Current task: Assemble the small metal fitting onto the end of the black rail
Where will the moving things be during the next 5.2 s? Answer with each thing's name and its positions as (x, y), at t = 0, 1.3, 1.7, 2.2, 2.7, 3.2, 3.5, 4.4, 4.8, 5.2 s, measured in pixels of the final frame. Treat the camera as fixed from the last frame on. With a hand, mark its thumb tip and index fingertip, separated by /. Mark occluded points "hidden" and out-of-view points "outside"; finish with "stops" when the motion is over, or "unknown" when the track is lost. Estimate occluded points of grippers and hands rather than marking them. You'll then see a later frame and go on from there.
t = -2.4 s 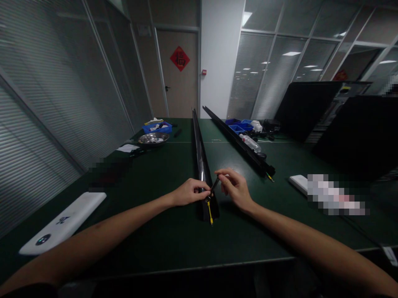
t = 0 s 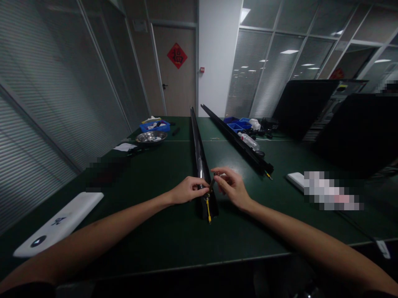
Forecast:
right hand: (215, 178)/(211, 174) (211, 183)/(214, 187) stops

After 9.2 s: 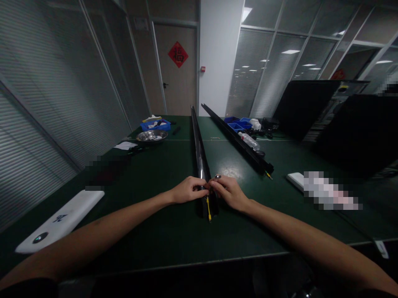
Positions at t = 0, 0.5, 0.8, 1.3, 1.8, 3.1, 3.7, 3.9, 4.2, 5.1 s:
right hand: (212, 184)/(210, 190) (212, 183)/(210, 189) (211, 184)/(210, 189) (212, 184)/(211, 190) (213, 183)/(211, 191) (213, 182)/(211, 187) (227, 176)/(221, 163) (225, 180)/(217, 168) (213, 179)/(210, 179) (213, 182)/(212, 183)

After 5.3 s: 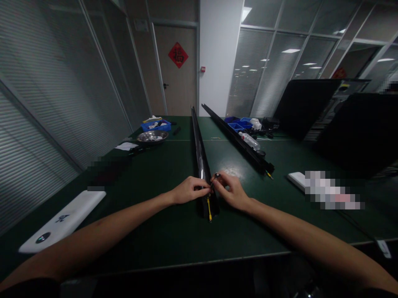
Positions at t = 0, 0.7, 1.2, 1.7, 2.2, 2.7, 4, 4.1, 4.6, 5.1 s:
right hand: (214, 183)/(213, 184) (223, 177)/(216, 175) (223, 177)/(216, 175) (224, 177)/(217, 177) (225, 177)/(217, 177) (224, 176)/(215, 174) (218, 178)/(214, 173) stops

